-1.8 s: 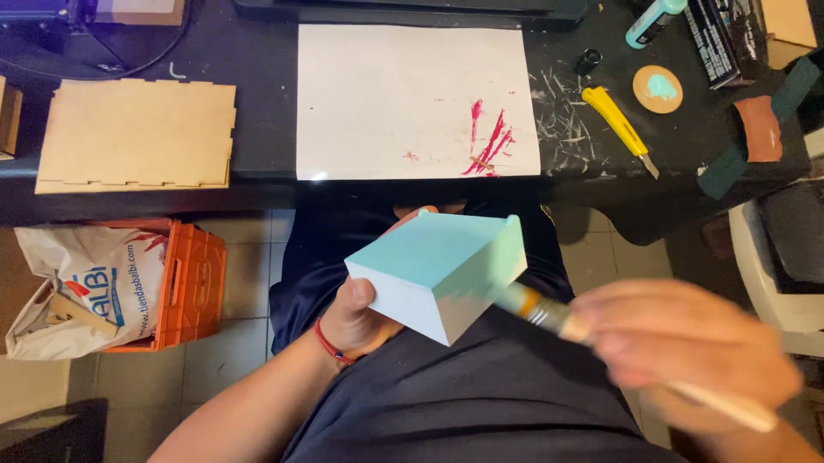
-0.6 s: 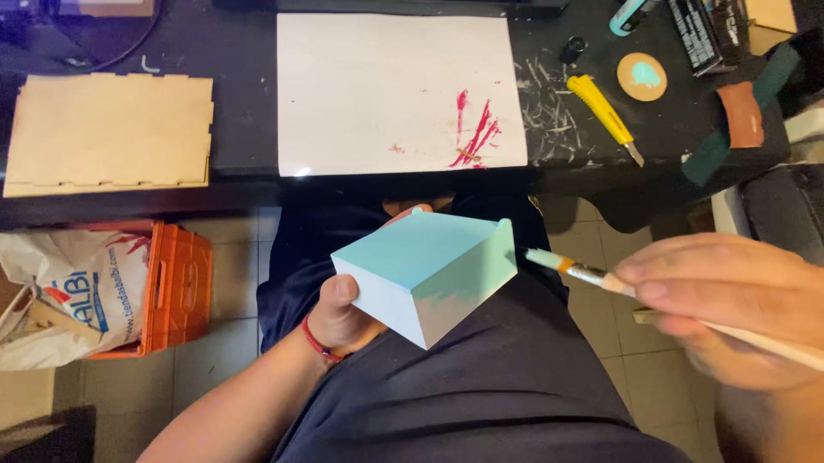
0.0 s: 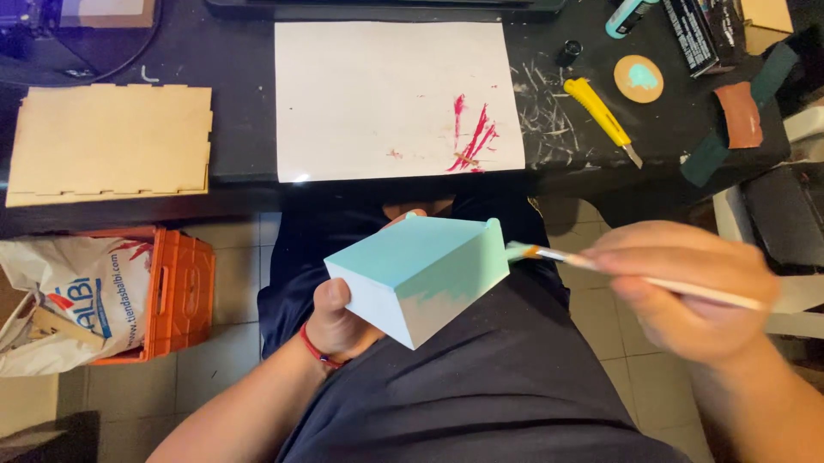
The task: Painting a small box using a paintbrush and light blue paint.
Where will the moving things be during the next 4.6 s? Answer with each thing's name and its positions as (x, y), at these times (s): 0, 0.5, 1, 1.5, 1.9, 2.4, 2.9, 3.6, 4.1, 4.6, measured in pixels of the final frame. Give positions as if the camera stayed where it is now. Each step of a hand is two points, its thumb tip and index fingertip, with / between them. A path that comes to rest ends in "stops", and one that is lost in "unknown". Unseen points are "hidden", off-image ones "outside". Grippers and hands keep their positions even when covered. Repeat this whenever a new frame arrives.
flat paintbrush with wooden handle: (633, 275) (612, 286) (664, 305) (679, 286) (642, 305) (664, 308) (637, 338) (596, 326) (723, 64) (691, 65)
right hand: (618, 279)/(606, 259) (600, 300)/(593, 286) (647, 307)/(631, 290) (661, 273)/(640, 265) (622, 291)/(614, 286) (637, 295)/(623, 282) (610, 345)/(600, 331) (576, 341)/(574, 320) (712, 69)/(709, 64) (683, 66)/(679, 68)

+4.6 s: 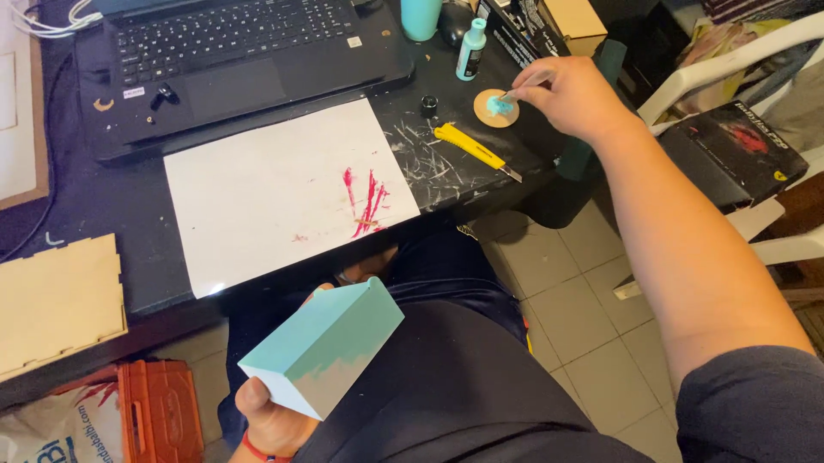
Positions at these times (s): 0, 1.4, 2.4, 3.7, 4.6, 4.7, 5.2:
small light blue and white box: (322, 345) (312, 329) (310, 334) stops
flat paintbrush with wooden handle: (521, 89) (460, 366) (472, 327) (466, 350) (488, 296) (489, 304) (473, 358)
left hand: (259, 378)/(323, 300) (245, 381)/(300, 286) (245, 387)/(299, 287) (243, 395)/(294, 287) stops
right hand: (515, 91)/(514, 93) (450, 376)/(444, 365) (461, 335)/(458, 328) (452, 350)/(449, 347) (474, 307)/(470, 301) (476, 317)/(472, 311) (473, 368)/(462, 357)

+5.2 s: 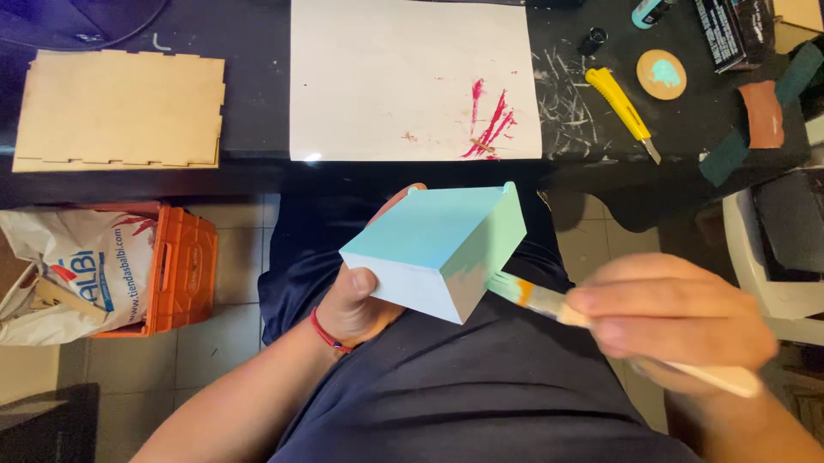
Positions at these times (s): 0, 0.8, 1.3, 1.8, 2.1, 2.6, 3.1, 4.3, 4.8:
small light blue and white box: (435, 248) (435, 250) (364, 305) (639, 219) (483, 223) (439, 232) (458, 235) (458, 239) (452, 233)
flat paintbrush with wooden handle: (621, 333) (674, 300) (564, 344) (747, 286) outside (734, 43) (726, 47) (708, 34) (781, 14)
left hand: (368, 280)/(419, 191) (369, 281)/(419, 193) (489, 259)/(542, 174) (809, 227)/outside (453, 257)/(478, 191) (363, 377)/(410, 282) (416, 255)/(451, 190) (413, 257)/(453, 190) (409, 252)/(448, 184)
right hand: (620, 343)/(604, 328) (651, 310)/(654, 303) (570, 350)/(546, 341) (758, 298)/(710, 279) outside (722, 41)/(727, 44) (719, 45)/(716, 49) (729, 9)/(725, 24) (799, 14)/(795, 18)

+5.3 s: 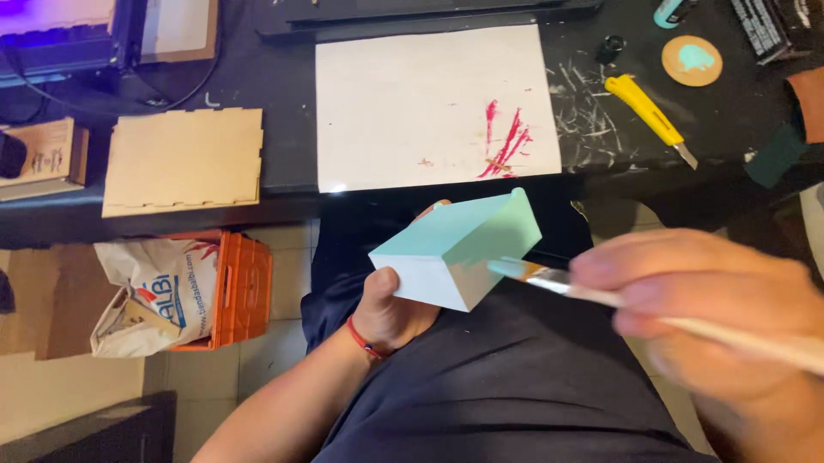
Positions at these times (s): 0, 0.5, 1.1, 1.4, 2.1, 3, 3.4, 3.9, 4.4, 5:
small light blue and white box: (456, 248) (454, 259) (449, 266) (450, 268) (456, 265) (453, 272) (452, 270) (453, 269) (449, 267) (448, 264)
flat paintbrush with wooden handle: (657, 313) (627, 318) (639, 310) (638, 330) (606, 364) (636, 342) (642, 320) (648, 301) (640, 307) (633, 335)
left hand: (394, 275)/(446, 206) (390, 287)/(441, 214) (389, 289)/(436, 215) (391, 289)/(436, 215) (397, 290)/(441, 215) (392, 295)/(439, 216) (392, 296)/(438, 216) (393, 293)/(436, 214) stops
right hand: (625, 320)/(629, 295) (598, 324)/(590, 312) (628, 326)/(625, 300) (623, 338)/(614, 320) (581, 371)/(566, 348) (632, 347)/(631, 323) (638, 329)/(643, 307) (650, 301)/(660, 284) (641, 305)/(654, 286) (616, 326)/(627, 314)

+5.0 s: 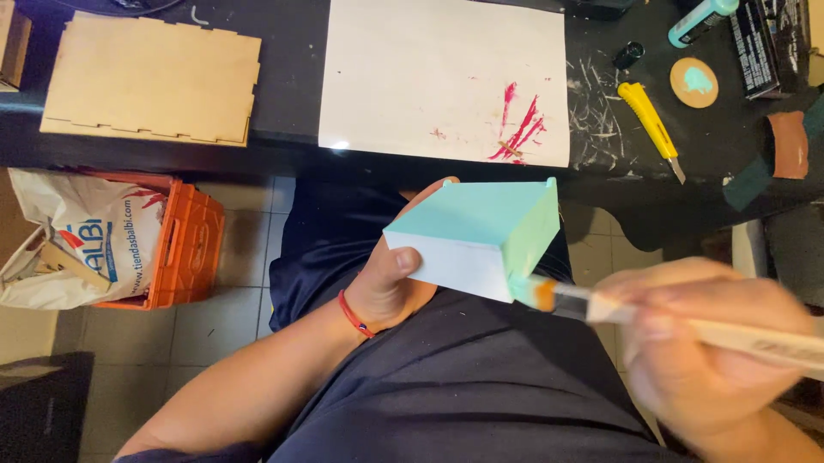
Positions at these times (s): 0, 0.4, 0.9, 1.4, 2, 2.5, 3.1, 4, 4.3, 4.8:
flat paintbrush with wooden handle: (672, 323) (665, 339) (628, 355) (632, 362) (652, 306) (678, 371) (673, 296) (700, 318) (701, 301) (691, 352)
right hand: (653, 313)/(670, 302) (642, 339)/(656, 327) (595, 353)/(596, 336) (591, 374)/(596, 349) (613, 303)/(623, 290) (642, 392)/(640, 363) (691, 320)/(626, 302) (693, 347)/(647, 319) (654, 309)/(653, 290) (677, 370)/(677, 339)

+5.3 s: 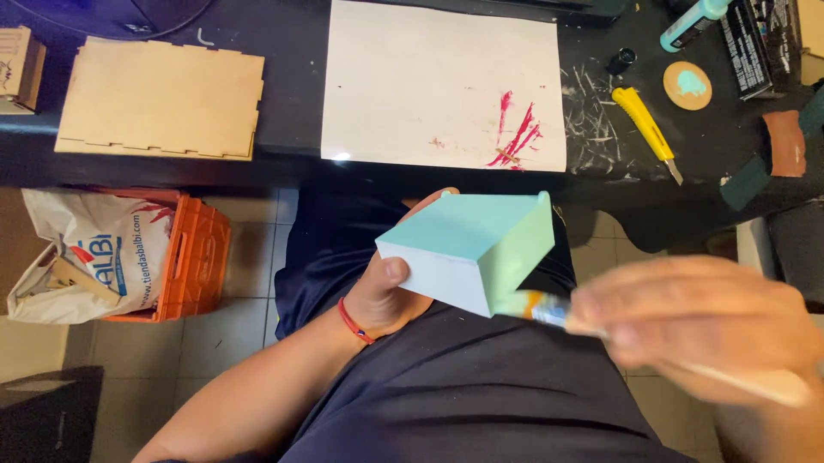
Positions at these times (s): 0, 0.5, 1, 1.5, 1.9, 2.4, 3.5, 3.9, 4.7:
flat paintbrush with wooden handle: (648, 343) (643, 388) (641, 393) (656, 379) (665, 377) (677, 317) (666, 381) (714, 245) (724, 231)
left hand: (405, 269)/(453, 195) (408, 276)/(453, 195) (406, 276)/(451, 195) (408, 275)/(454, 195) (403, 274)/(451, 196) (416, 284)/(459, 197) (413, 280)/(457, 195) stops
right hand: (606, 356)/(612, 333) (631, 398)/(590, 379) (636, 415)/(618, 393) (647, 401)/(630, 370) (662, 379)/(647, 360) (639, 308)/(639, 296) (640, 368)/(644, 345) (684, 223)/(691, 233) (698, 213)/(699, 223)

